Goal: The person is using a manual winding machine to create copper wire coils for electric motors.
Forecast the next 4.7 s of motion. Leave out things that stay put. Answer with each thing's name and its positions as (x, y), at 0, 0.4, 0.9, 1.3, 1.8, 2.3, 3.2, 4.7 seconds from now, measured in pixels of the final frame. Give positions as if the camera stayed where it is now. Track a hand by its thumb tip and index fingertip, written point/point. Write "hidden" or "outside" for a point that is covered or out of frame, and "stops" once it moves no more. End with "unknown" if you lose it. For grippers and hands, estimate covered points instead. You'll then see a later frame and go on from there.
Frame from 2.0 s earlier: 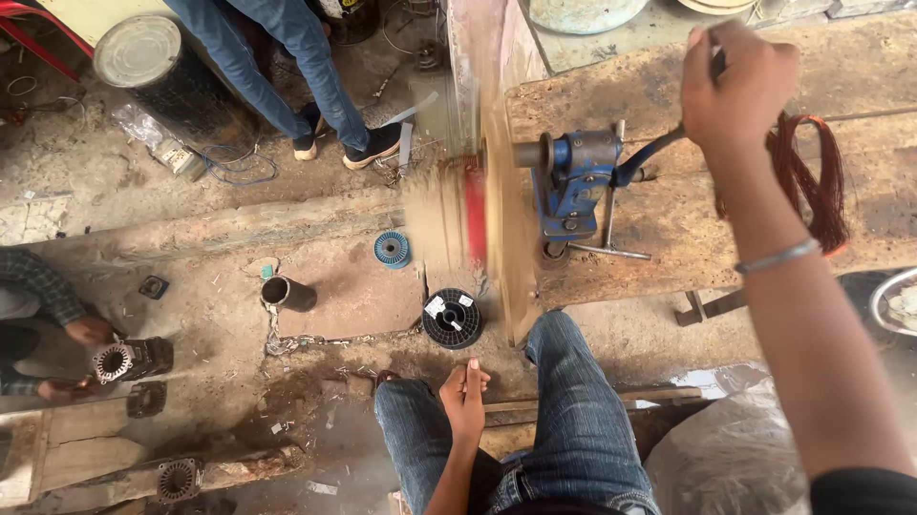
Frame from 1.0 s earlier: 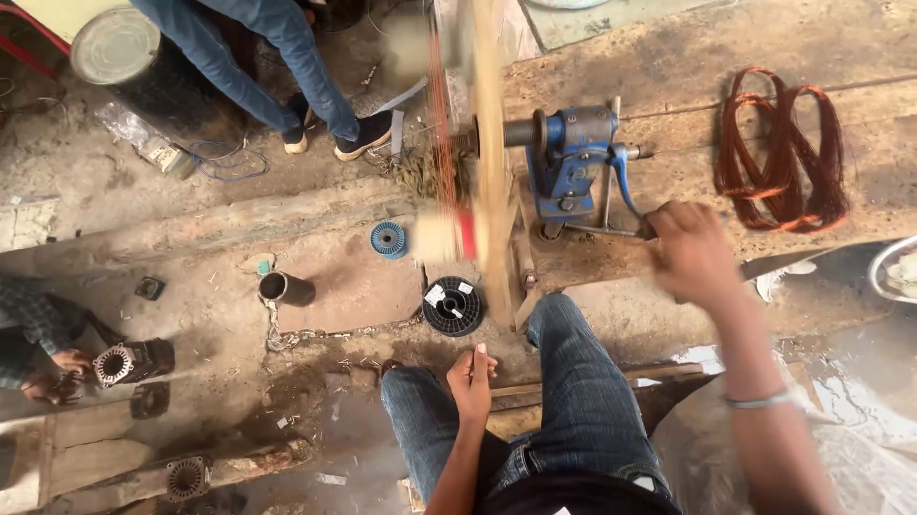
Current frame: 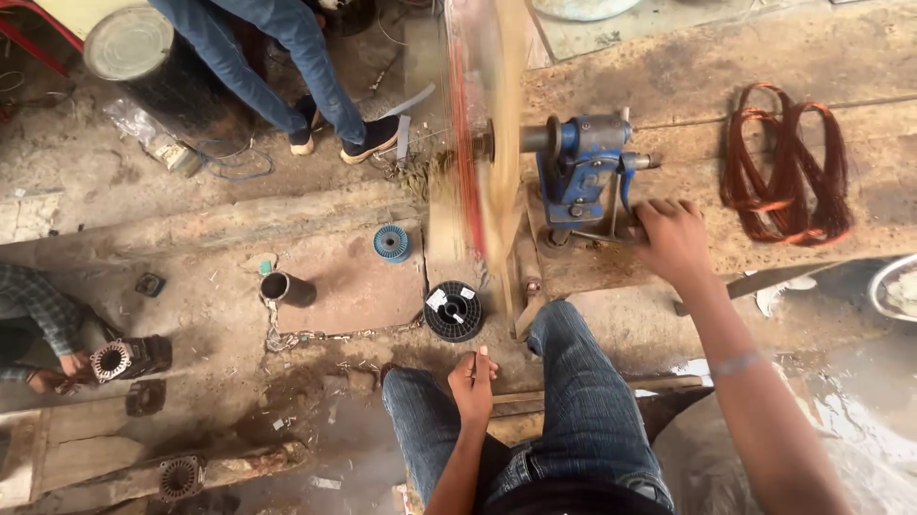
blue crank with black grip: (638, 223) (704, 126) (624, 193) (707, 185) (636, 163) (714, 166) (656, 233) (707, 122)
left hand: (483, 350)/(492, 366) (490, 354)/(497, 373) (485, 350)/(492, 370) (483, 351)/(493, 370) (485, 352)/(494, 375) (473, 348)/(469, 378) (473, 343)/(484, 363) (482, 354)/(492, 372)
right hand: (635, 231)/(639, 218) (707, 112)/(698, 126) (606, 208)/(628, 174) (693, 169)/(700, 179) (612, 183)/(627, 149) (715, 147)/(715, 156) (647, 231)/(657, 225) (712, 102)/(719, 114)

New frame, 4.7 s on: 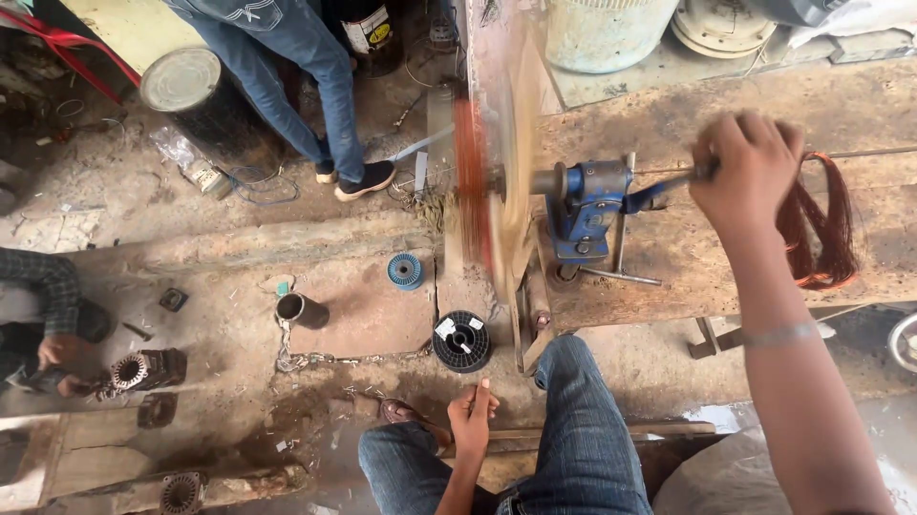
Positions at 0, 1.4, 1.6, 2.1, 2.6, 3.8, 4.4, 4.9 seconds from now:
blue crank with black grip: (699, 172) (635, 200) (638, 260) (686, 129) (644, 261) (691, 257) (636, 214) (700, 193)
right hand: (704, 154)/(711, 165) (616, 218)/(630, 173) (626, 271)/(643, 251) (677, 118)/(681, 115) (631, 272)/(652, 254) (678, 235)/(689, 243) (612, 237)/(635, 196) (730, 172)/(718, 185)

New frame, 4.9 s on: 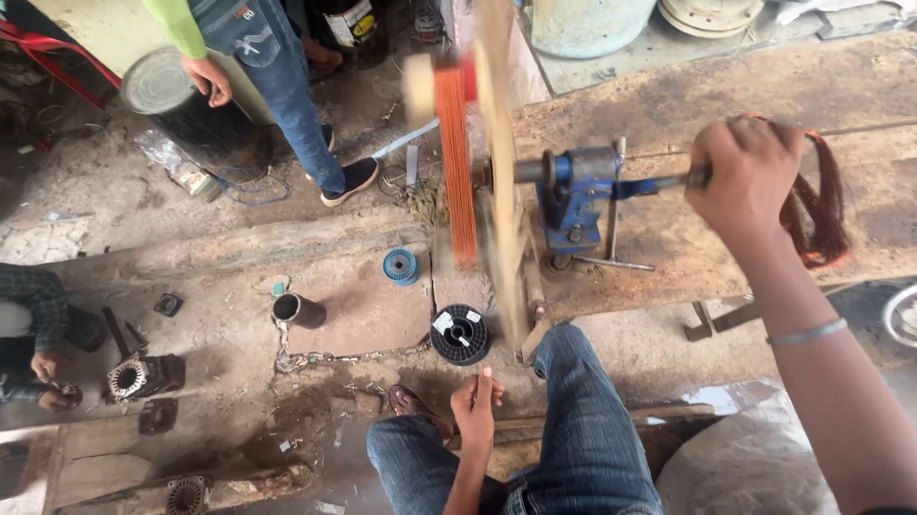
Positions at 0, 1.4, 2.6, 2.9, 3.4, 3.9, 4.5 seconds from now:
blue crank with black grip: (691, 179) (623, 147) (639, 221) stops
wooden winding frame with two bobbins: (496, 172) (495, 177) (505, 183) (502, 197) hidden hidden hidden
copper wire coil: (456, 164) (455, 173) (457, 197) stops
left hand: (486, 371)/(499, 389) (474, 356)/(487, 389) (476, 341)/(490, 371) (430, 276)/(379, 236) (455, 204)/(457, 182) (415, 174)/(427, 140) (409, 196)/(417, 143)
right hand: (720, 157)/(708, 170) (616, 158)/(630, 125) (584, 227)/(580, 203) (542, 223)/(546, 209) (457, 114)/(425, 96) (454, 172)/(447, 146) (437, 165)/(453, 178)

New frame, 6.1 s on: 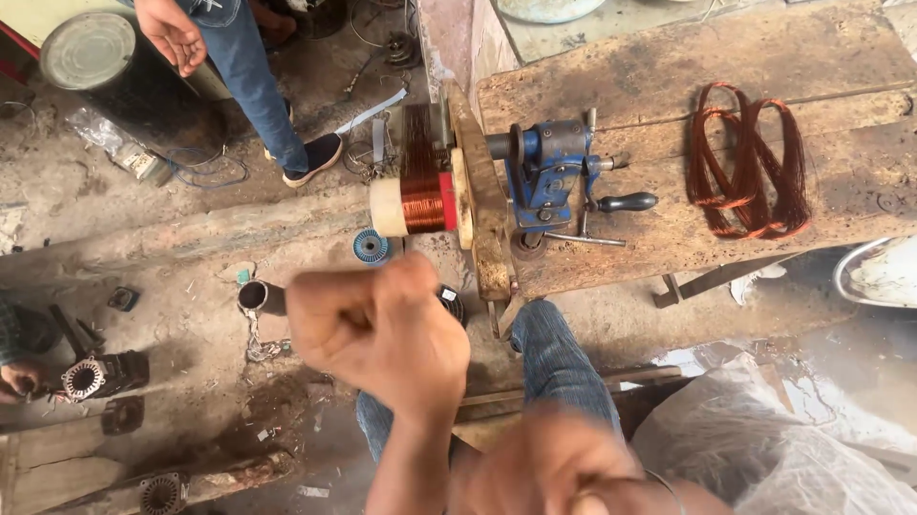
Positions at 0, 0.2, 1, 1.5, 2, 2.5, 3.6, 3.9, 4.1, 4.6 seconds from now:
wooden winding frame with two bobbins: (476, 189) (476, 189) (476, 189) (470, 161) (466, 151) stops
copper wire coil: (421, 186) (421, 186) (421, 186) (413, 179) (383, 158) (376, 166) (478, 370) (491, 347) (494, 353) (486, 433)
left hand: (388, 253)/(374, 275) (385, 274)/(371, 242) (441, 257)/(442, 256) (450, 142)/(429, 142) (421, 81)/(380, 119) (367, 65)/(363, 96) (471, 350)/(478, 348) (480, 353)/(479, 345) (483, 350)/(484, 340) (488, 364)/(489, 342)

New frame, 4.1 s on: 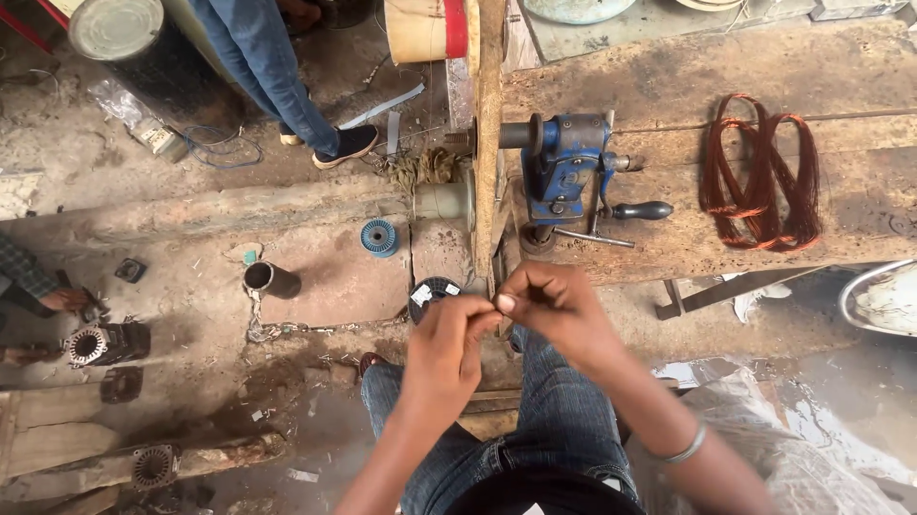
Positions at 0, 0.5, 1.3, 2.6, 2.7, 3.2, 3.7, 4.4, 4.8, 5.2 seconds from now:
blue crank with black grip: (635, 212) (635, 212) (635, 212) (635, 212) (635, 212) (639, 222) (651, 216) (645, 87) (609, 184) (630, 234)
copper wire coil: (494, 318) (481, 391) (493, 399) (765, 175) (751, 173) stops
left hand: (484, 320)/(485, 310) (488, 330)/(491, 307) (478, 346)/(482, 345) (445, 289)/(440, 257) (427, 274)/(408, 238) (435, 266)/(451, 271) (462, 334)/(475, 346) (460, 339)/(471, 352) stops
right hand: (498, 309)/(502, 315) (502, 296)/(498, 303) (503, 337)/(505, 337) (796, 241)/(811, 240) (749, 261)/(767, 260) (604, 214)/(617, 181) (620, 213)/(620, 168) (654, 49)/(648, 47) (606, 186)/(603, 178) (655, 243)/(635, 213)

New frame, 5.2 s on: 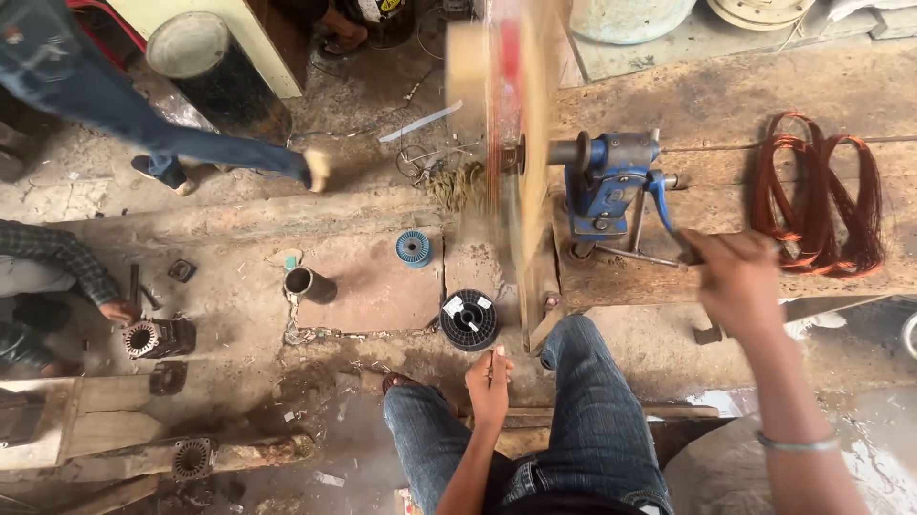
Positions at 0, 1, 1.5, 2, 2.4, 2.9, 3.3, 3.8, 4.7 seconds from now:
blue crank with black grip: (688, 250) (676, 251) (701, 93) (682, 253) (713, 92) (685, 252) (721, 90) (679, 247) (682, 244)
copper wire coil: (494, 150) (498, 163) (500, 178) (499, 179) (502, 145) (499, 161) (500, 155) (502, 145) (500, 147)
right hand: (711, 261)/(690, 230) (691, 257)/(676, 235) (705, 106)/(705, 89) (695, 254)/(689, 233) (721, 104)/(723, 83) (695, 256)/(679, 231) (739, 100)/(724, 75) (690, 255)/(673, 231) (690, 253)/(679, 236)

